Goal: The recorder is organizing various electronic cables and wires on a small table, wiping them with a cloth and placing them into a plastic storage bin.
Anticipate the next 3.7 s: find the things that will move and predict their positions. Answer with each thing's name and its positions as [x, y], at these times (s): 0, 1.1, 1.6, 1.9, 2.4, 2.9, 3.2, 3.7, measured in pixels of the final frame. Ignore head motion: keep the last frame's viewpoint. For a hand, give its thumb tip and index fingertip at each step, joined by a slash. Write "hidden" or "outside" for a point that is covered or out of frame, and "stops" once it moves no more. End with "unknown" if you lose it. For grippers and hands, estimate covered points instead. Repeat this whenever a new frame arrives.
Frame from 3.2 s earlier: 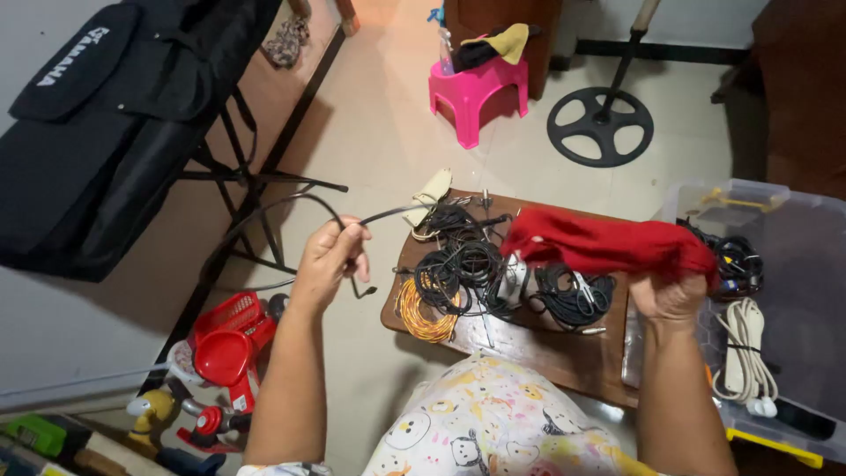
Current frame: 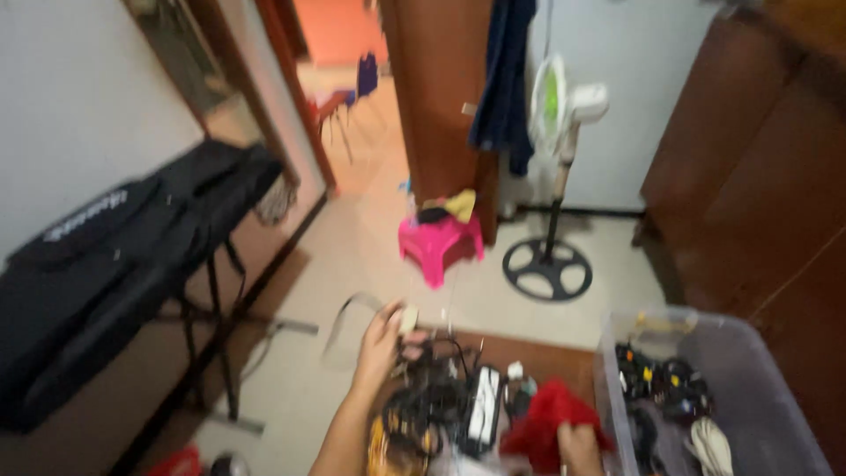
red cloth: [553, 426] hidden hidden hidden [597, 416] [546, 419] [591, 435] [575, 417]
black audio cable with jack plugs: [370, 304] hidden hidden [472, 366] [436, 366] [396, 365] [369, 365] [364, 382]
left hand: [399, 317]/[405, 302] [499, 372]/[491, 376] unknown

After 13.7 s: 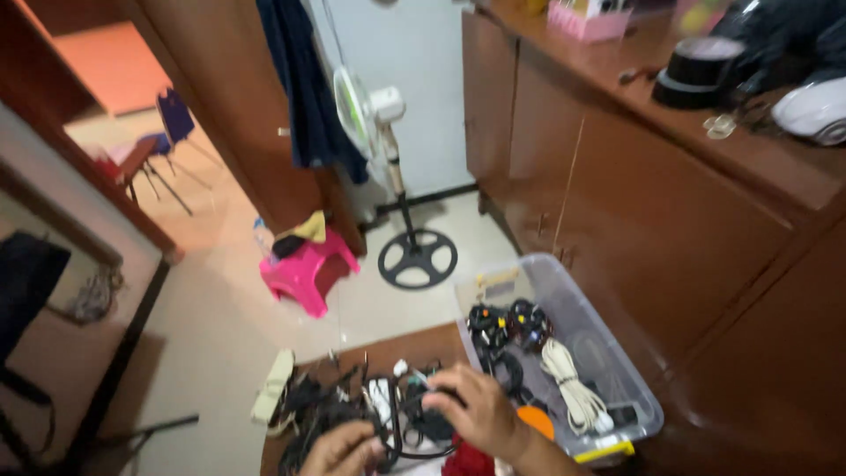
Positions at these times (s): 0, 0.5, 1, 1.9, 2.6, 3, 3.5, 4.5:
black audio cable with jack plugs: [399, 430] [374, 422] [408, 407] [399, 404] [396, 414] [225, 421] [361, 407] [412, 460]
left hand: [375, 448]/[382, 442] [331, 416]/[342, 412] [407, 429]/[408, 415] [411, 430]/[376, 378] [407, 423]/[408, 403] [236, 426]/[234, 404] [361, 425]/[364, 397] [380, 468]/outside
right hand: [428, 405]/[436, 388] [454, 426]/[440, 413] [436, 399]/[424, 394] [411, 417]/[400, 398] [400, 404]/[387, 371] outside/[407, 471] [397, 406]/[393, 402] [424, 397]/[429, 392]

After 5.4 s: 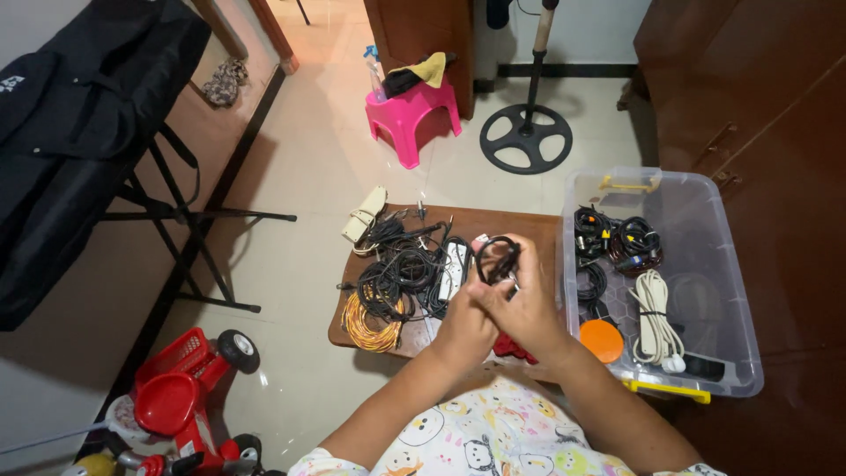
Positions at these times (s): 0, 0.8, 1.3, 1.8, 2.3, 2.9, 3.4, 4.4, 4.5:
black audio cable with jack plugs: [497, 264] [485, 237] [413, 189] [476, 259] [494, 276] [501, 275] [430, 230] [485, 260] [486, 262]
left hand: [502, 284]/[506, 258] [502, 263]/[509, 250] [395, 193]/[393, 186] [463, 269]/[481, 276] [500, 292]/[510, 297] [517, 294]/[513, 288] [436, 214]/[448, 219] [492, 270]/[494, 284] [499, 281]/[499, 288]
right hand: [474, 285]/[497, 240] [520, 247]/[503, 229] [476, 330]/[478, 319] [498, 263]/[491, 274] [528, 242]/[526, 255] [516, 232]/[512, 223] [485, 316]/[465, 305] [491, 252]/[499, 249] [491, 255]/[498, 252]

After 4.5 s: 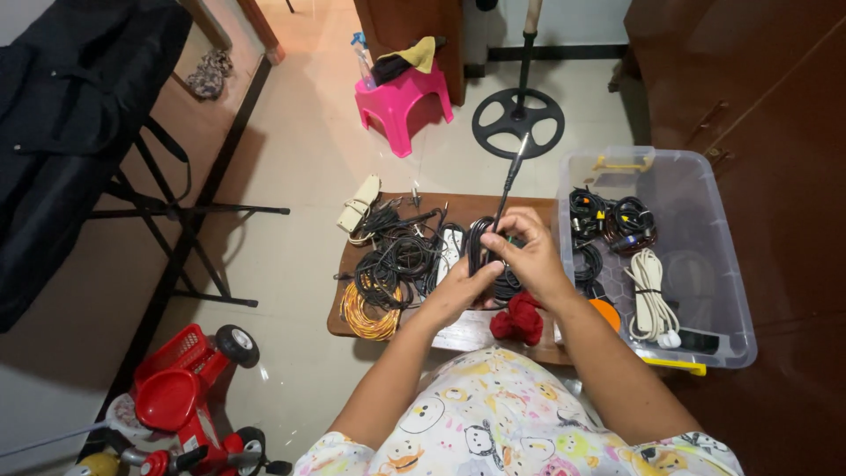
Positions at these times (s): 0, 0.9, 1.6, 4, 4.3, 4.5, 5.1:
black audio cable with jack plugs: [482, 247] [468, 243] [489, 252] hidden [530, 268] [604, 198] [584, 209]
white rubber band: hidden hidden hidden outside outside [682, 163] hidden
left hand: [496, 265]/[496, 273] [478, 253]/[491, 249] [501, 269]/[496, 246] unknown
right hand: [487, 239]/[494, 236] [510, 250]/[512, 252] [478, 269]/[513, 205] outside outside [697, 150]/[687, 159] [603, 191]/[595, 194]

